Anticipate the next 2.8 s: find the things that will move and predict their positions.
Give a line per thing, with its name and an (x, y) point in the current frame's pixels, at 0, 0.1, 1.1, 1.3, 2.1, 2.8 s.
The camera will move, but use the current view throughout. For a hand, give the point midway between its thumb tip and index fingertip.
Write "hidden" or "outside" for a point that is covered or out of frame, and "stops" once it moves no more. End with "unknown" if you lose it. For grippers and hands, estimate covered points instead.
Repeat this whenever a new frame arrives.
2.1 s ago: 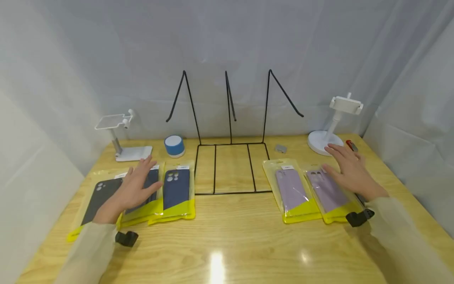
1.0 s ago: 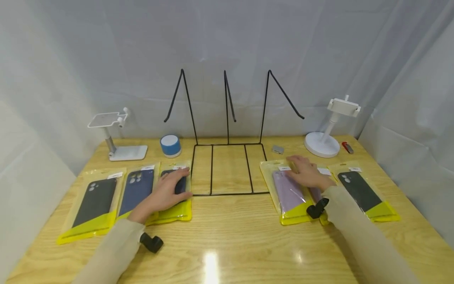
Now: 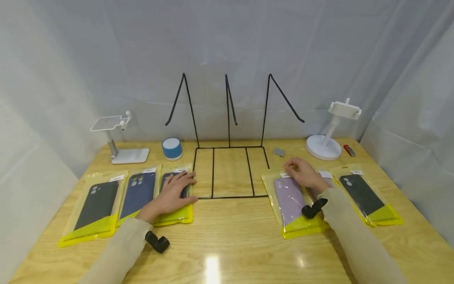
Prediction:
purple phone case in yellow packet: (291, 202) (292, 202) (299, 196) (303, 192) (312, 166) (297, 146)
right hand: (278, 167) (278, 166) (296, 156) (302, 153) (310, 128) (292, 110)

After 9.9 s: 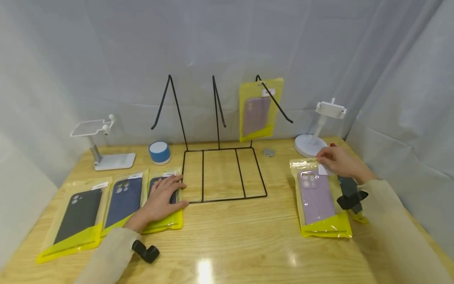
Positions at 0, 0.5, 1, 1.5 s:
purple phone case in yellow packet: (318, 198) (312, 195) (304, 173) (290, 162)
right hand: (308, 160) (305, 157) (300, 146) (292, 130)

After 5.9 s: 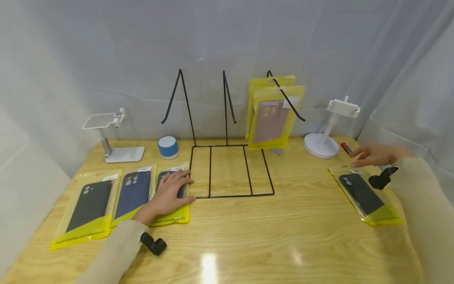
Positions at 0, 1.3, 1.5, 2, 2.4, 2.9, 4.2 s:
black phone case in yellow packet: (362, 194) (362, 194) (359, 197) (353, 197) (347, 198) (325, 202) (244, 177)

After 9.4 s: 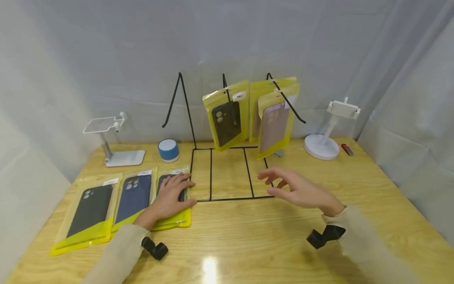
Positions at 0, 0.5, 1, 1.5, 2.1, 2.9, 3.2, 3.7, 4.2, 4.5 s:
black phone case in yellow packet: (90, 211) (90, 211) (90, 211) (90, 211) (90, 211) (90, 211) (88, 210) (82, 206) (81, 200) (104, 199)

